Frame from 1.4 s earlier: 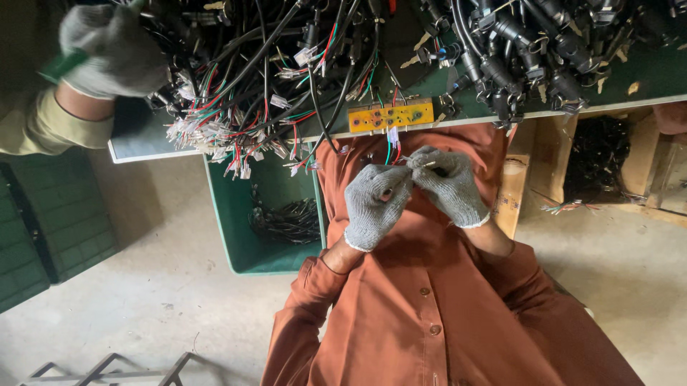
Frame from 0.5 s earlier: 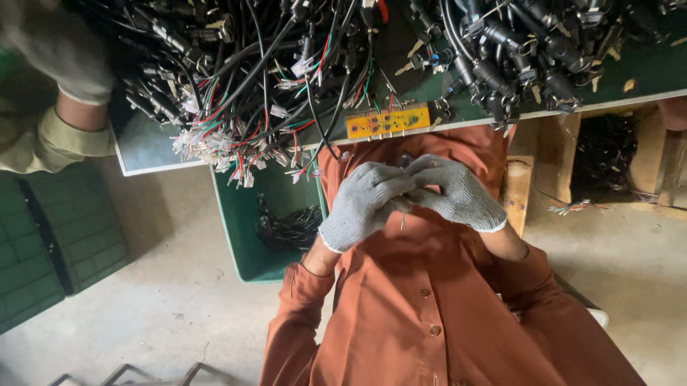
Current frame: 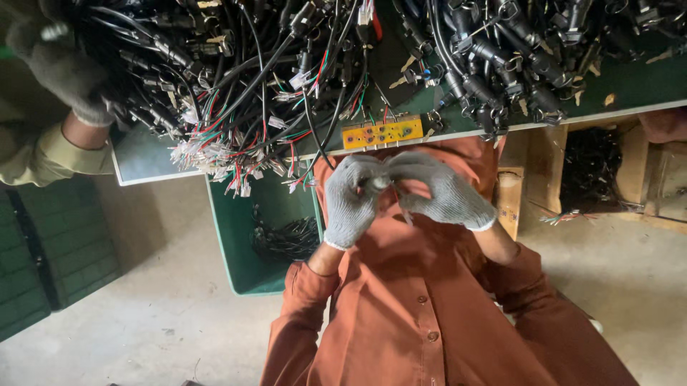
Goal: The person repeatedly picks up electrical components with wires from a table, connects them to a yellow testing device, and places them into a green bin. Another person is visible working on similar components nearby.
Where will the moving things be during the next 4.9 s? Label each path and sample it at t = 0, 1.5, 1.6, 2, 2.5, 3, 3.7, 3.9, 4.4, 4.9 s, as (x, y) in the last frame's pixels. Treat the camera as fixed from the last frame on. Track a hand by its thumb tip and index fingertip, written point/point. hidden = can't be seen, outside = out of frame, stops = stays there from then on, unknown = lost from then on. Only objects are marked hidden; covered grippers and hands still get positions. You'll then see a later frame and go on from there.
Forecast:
black ignition switch with key and wires: (386, 184) (411, 194) (413, 193) (427, 194) (429, 185) (407, 168) (509, 190) hidden hidden hidden
left hand: (385, 178)/(382, 170) (396, 190)/(391, 205) (398, 193)/(394, 210) (323, 158)/(334, 180) (393, 151)/(338, 102) (362, 169)/(381, 195) (362, 169)/(362, 158) (364, 174)/(365, 165) (374, 181)/(373, 184) (394, 186)/(394, 178)
right hand: (406, 195)/(393, 176) (405, 194)/(406, 188) (404, 197)/(403, 193) (450, 160)/(459, 183) (451, 166)/(460, 188) (446, 172)/(442, 174) (493, 169)/(498, 163) (520, 113)/(527, 84) (490, 168)/(498, 165) (458, 79)/(468, 59)

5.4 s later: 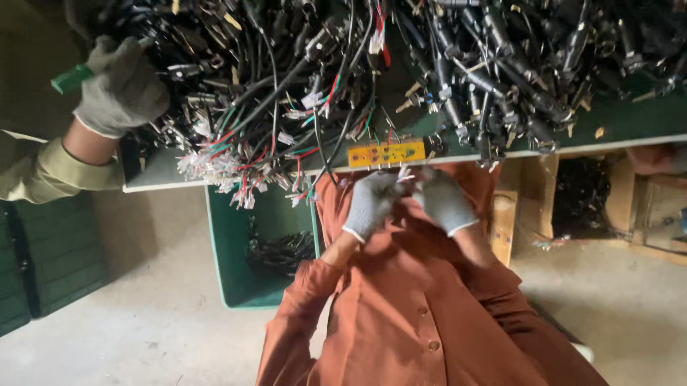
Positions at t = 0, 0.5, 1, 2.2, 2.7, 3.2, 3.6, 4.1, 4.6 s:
black ignition switch with key and wires: (409, 181) (416, 199) (397, 185) (391, 184) (394, 184) (388, 185) (388, 183) (398, 184) (385, 184)
left hand: (404, 185)/(407, 180) (392, 185)/(396, 180) (394, 179)/(391, 179) (379, 176)/(374, 184) (383, 169)/(383, 179) (384, 174)/(383, 184) (384, 172)/(381, 184) (395, 184)/(386, 164) (376, 172)/(380, 182)
right hand: (413, 193)/(409, 177) (412, 172)/(407, 179) (399, 170)/(401, 173) (397, 168)/(396, 169) (400, 166)/(397, 167) (387, 179)/(386, 181) (386, 173)/(387, 173) (409, 165)/(393, 172) (377, 176)/(375, 175)

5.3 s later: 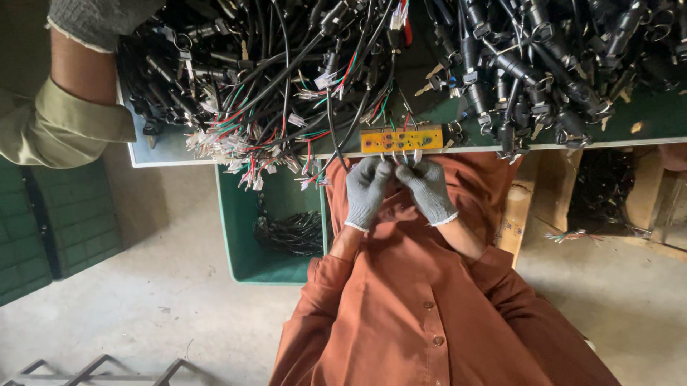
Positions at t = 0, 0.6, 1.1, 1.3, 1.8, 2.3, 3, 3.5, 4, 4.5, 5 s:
black ignition switch with key and wires: (395, 175) (395, 169) (439, 180) (465, 184) (402, 199) (401, 192) (408, 197) (303, 141) hidden hidden hidden
black ignition switch with key and wires: hidden hidden hidden hidden hidden hidden hidden hidden (440, 34) (399, 104) (418, 176)
left hand: (390, 161)/(386, 168) (385, 153)/(385, 160) (394, 156)/(387, 162) (397, 153)/(388, 162) (404, 205)/(404, 199) (410, 192)/(419, 180) (424, 213)/(413, 168) (353, 159)/(359, 126) (371, 146)/(372, 117) (379, 163)/(366, 123) (415, 184)/(414, 175)
right hand: (393, 162)/(390, 160) (393, 172)/(395, 167) (458, 180)/(461, 174) (469, 194)/(471, 186) (427, 211)/(438, 205) (432, 186)/(429, 175) (430, 199)/(422, 198) (456, 86)/(435, 98) (426, 43)/(438, 12) (413, 130)/(413, 135) (426, 178)/(420, 160)

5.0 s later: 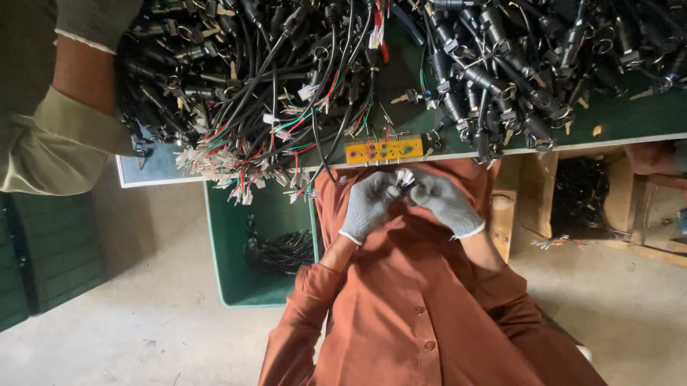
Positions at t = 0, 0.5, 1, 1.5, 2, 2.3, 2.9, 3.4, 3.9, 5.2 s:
black ignition switch with key and wires: (404, 184) (392, 181) (392, 179) (402, 186) (381, 180) (379, 181) (378, 181) (382, 182) (416, 214) (400, 205)
left hand: (401, 192)/(400, 184) (392, 173)/(387, 180) (385, 169)/(380, 171) (403, 196)/(401, 180) (372, 168)/(369, 172) (368, 163)/(367, 174) (375, 172)/(369, 174) (376, 173)/(371, 170) (375, 162)/(370, 173) (401, 204)/(398, 194)
right hand: (411, 186)/(404, 170) (397, 169)/(403, 182) (396, 161)/(396, 165) (411, 160)/(402, 170) (377, 167)/(377, 170) (377, 166)/(377, 171) (375, 183)/(376, 182) (378, 170)/(379, 165) (437, 220)/(440, 219) (409, 212)/(410, 207)

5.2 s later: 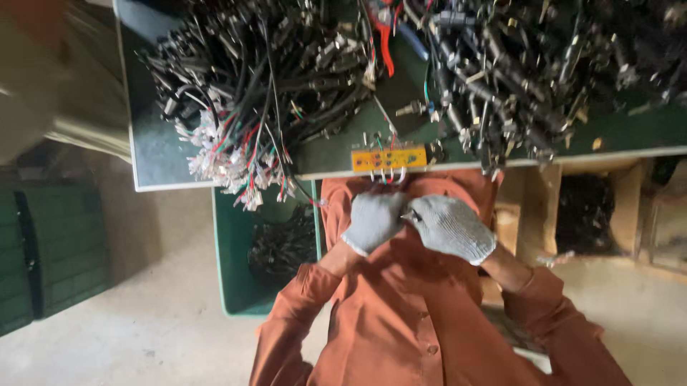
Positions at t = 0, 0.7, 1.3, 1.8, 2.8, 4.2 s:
black ignition switch with key and wires: (406, 213) (442, 241) hidden hidden hidden hidden
black ignition switch with key and wires: hidden hidden (460, 13) (396, 191) (394, 189) (389, 187)
left hand: (407, 213)/(404, 202) (401, 240)/(416, 220) (400, 188)/(396, 160) (385, 180)/(385, 178) (395, 180)/(390, 186) (382, 174)/(380, 178)
right hand: (415, 220)/(415, 215) (484, 201)/(471, 200) (435, 31)/outside (403, 200)/(400, 186) (400, 180)/(399, 180) (389, 179)/(389, 181)

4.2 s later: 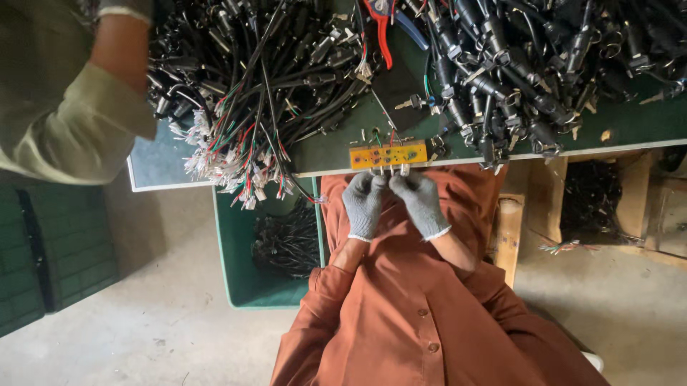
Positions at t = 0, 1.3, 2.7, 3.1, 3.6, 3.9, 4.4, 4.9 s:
black ignition switch with key and wires: (390, 183) (388, 187) (387, 185) (386, 186) (389, 185) (388, 191) (432, 217) (382, 210)
left hand: (382, 171)/(381, 175) (379, 174)/(372, 181) (378, 171)/(376, 175) (376, 174)/(375, 181) (375, 174)/(373, 184) (389, 178)/(378, 183) (400, 169)/(375, 168) (391, 215)/(382, 213)
right hand: (389, 175)/(389, 178) (387, 170)/(388, 177) (389, 171)/(388, 176) (390, 177)/(389, 180) (389, 188)/(388, 176) (384, 191)/(393, 182) (447, 223)/(446, 214) (423, 223)/(428, 222)

